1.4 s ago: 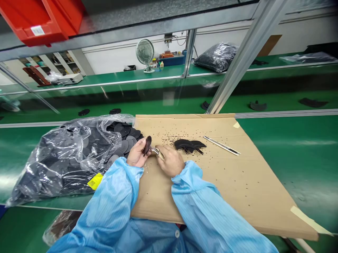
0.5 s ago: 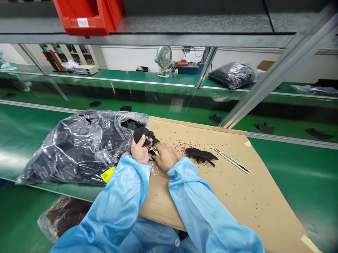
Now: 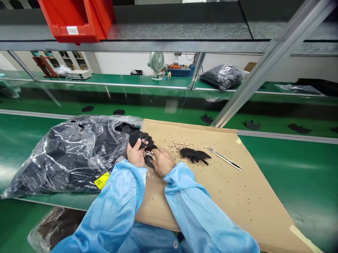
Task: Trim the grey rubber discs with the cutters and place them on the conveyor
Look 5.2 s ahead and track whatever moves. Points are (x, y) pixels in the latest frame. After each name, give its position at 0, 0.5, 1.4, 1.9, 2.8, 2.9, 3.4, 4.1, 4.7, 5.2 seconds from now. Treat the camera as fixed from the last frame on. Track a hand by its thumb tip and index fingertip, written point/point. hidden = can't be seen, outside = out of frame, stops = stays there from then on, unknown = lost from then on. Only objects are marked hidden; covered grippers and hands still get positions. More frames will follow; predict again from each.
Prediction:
metal cutters: (151, 155) (176, 148) (173, 150) (173, 150) (168, 155) (168, 155) (169, 154) (175, 153) stops
black curved plastic piece: (137, 139) (155, 147) (156, 149) (155, 149) (156, 150) (156, 149) (158, 148) (141, 100) (138, 104) (135, 108)
grey rubber disc: (149, 162) (165, 150) (162, 150) (160, 150) (158, 150) (159, 149) (160, 147) hidden hidden hidden
black curved plastic piece: (208, 119) (208, 119) (208, 119) (208, 119) (208, 119) (208, 119) (208, 119) (208, 119) (224, 118) (210, 124)
left hand: (141, 138)/(138, 137) (160, 146)/(160, 144) (163, 152)/(160, 145) (163, 151)/(161, 148) (157, 145)/(158, 148) (157, 144)/(159, 148) (158, 146)/(159, 148) (145, 104)/(143, 102) (200, 121)/(194, 114) unknown
right hand: (152, 160)/(152, 154) (168, 149)/(170, 149) (166, 150)/(168, 150) (163, 151)/(165, 148) (161, 154)/(159, 151) (161, 155)/(159, 151) (164, 153)/(163, 150) (172, 150)/(171, 147) unknown

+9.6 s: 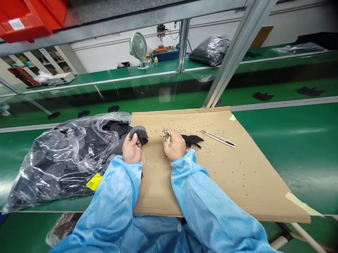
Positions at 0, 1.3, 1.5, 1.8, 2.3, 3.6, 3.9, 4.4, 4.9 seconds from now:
metal cutters: (167, 136) (166, 139) (169, 135) (165, 137) (166, 137) (160, 142) (162, 142) (162, 142) (174, 145)
black curved plastic piece: (139, 134) (149, 144) (142, 136) (145, 137) (145, 137) (149, 141) (146, 137) (139, 108) (131, 108)
grey rubber disc: hidden (153, 143) (152, 140) (151, 139) (151, 139) (149, 141) (148, 139) hidden hidden
left hand: (137, 133)/(134, 131) (147, 136)/(151, 138) (150, 139)/(146, 134) (152, 139)/(148, 132) (153, 140)/(149, 133) (150, 138)/(150, 139) (150, 137)/(148, 135) (145, 104)/(140, 97) (183, 144)/(182, 136)
right hand: (166, 139)/(163, 131) (165, 144)/(158, 138) (163, 139)/(161, 131) (158, 139)/(158, 136) (157, 138)/(158, 135) (154, 140)/(151, 140) (156, 139)/(155, 137) (158, 139)/(156, 136) (167, 140)/(166, 139)

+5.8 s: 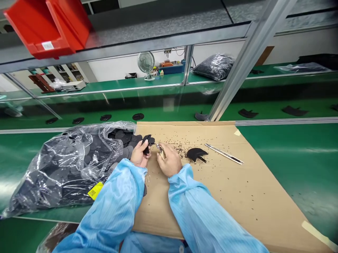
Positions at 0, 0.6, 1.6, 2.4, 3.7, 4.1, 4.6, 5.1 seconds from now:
metal cutters: (161, 151) (159, 151) (160, 151) (161, 151) (154, 158) (149, 169) (139, 180) (156, 162)
black curved plastic piece: (146, 144) (146, 145) (146, 145) (148, 140) (146, 153) (132, 135) (130, 136) (136, 138)
grey rubber disc: (144, 190) (144, 190) (144, 190) (144, 190) (144, 190) (144, 190) (144, 190) (148, 167)
left hand: (149, 140)/(146, 143) (149, 141)/(146, 144) (149, 141)/(146, 144) (145, 139)/(144, 140) (151, 143)/(151, 143) (133, 134)/(130, 136) (131, 135)/(126, 138) (139, 139)/(134, 138)
right hand: (160, 154)/(158, 144) (160, 154)/(156, 145) (163, 155)/(156, 146) (160, 155)/(157, 145) (159, 163)/(151, 158) (147, 175)/(145, 168) (142, 187)/(135, 177) (153, 166)/(151, 163)

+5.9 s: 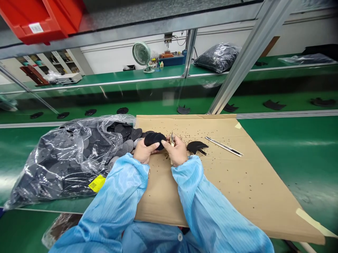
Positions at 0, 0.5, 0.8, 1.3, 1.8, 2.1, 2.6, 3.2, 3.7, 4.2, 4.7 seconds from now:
metal cutters: (172, 142) (171, 142) (174, 142) (170, 143) (167, 147) (170, 144) (170, 150) (170, 150) (170, 147) (177, 143) (172, 145)
black curved plastic piece: (151, 140) (152, 142) (154, 142) (156, 140) (155, 143) (148, 140) (153, 145) (150, 140) (143, 104) (140, 109) (140, 109)
black curved plastic piece: (183, 110) (183, 110) (183, 110) (183, 110) (183, 110) (183, 110) (183, 110) (183, 110) (183, 110) (198, 106) (218, 120)
left hand: (160, 143)/(156, 136) (161, 145)/(159, 137) (163, 145)/(161, 139) (158, 141)/(157, 139) (157, 140)/(158, 141) (157, 142)/(149, 137) (157, 147)/(152, 146) (156, 141)/(151, 138) (153, 108)/(151, 99) (177, 111)/(177, 110) (157, 118)/(153, 116)
right hand: (162, 140)/(166, 140) (160, 143)/(165, 139) (161, 143)/(167, 139) (161, 143)/(161, 139) (161, 145)/(158, 144) (162, 143)/(160, 142) (164, 143)/(163, 142) (167, 138)/(165, 139) (163, 143)/(168, 137) (170, 143)/(174, 137) (168, 141)/(172, 130)

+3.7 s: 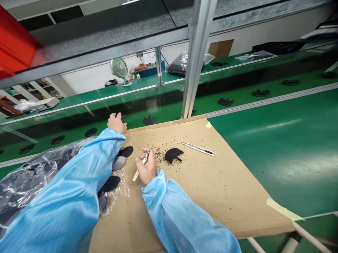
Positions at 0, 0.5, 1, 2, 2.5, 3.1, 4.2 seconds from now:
metal cutters: (144, 162) (152, 155) (146, 159) (132, 165) (134, 163) (136, 163) (130, 171)
black curved plastic piece: (149, 120) (154, 120) (122, 145) (104, 168) (105, 168) (106, 167) (108, 169)
left hand: (127, 123)/(124, 115) (153, 121)/(153, 119) (126, 136)/(123, 133) (115, 157)/(117, 153) (114, 156)/(116, 153) (117, 157)/(116, 153) (119, 158)/(122, 155)
right hand: (136, 159)/(142, 151) (144, 157)/(148, 149) (140, 156)/(144, 143) (131, 166)/(129, 159) (135, 166)/(132, 161) (135, 166)/(131, 161) (130, 174)/(126, 168)

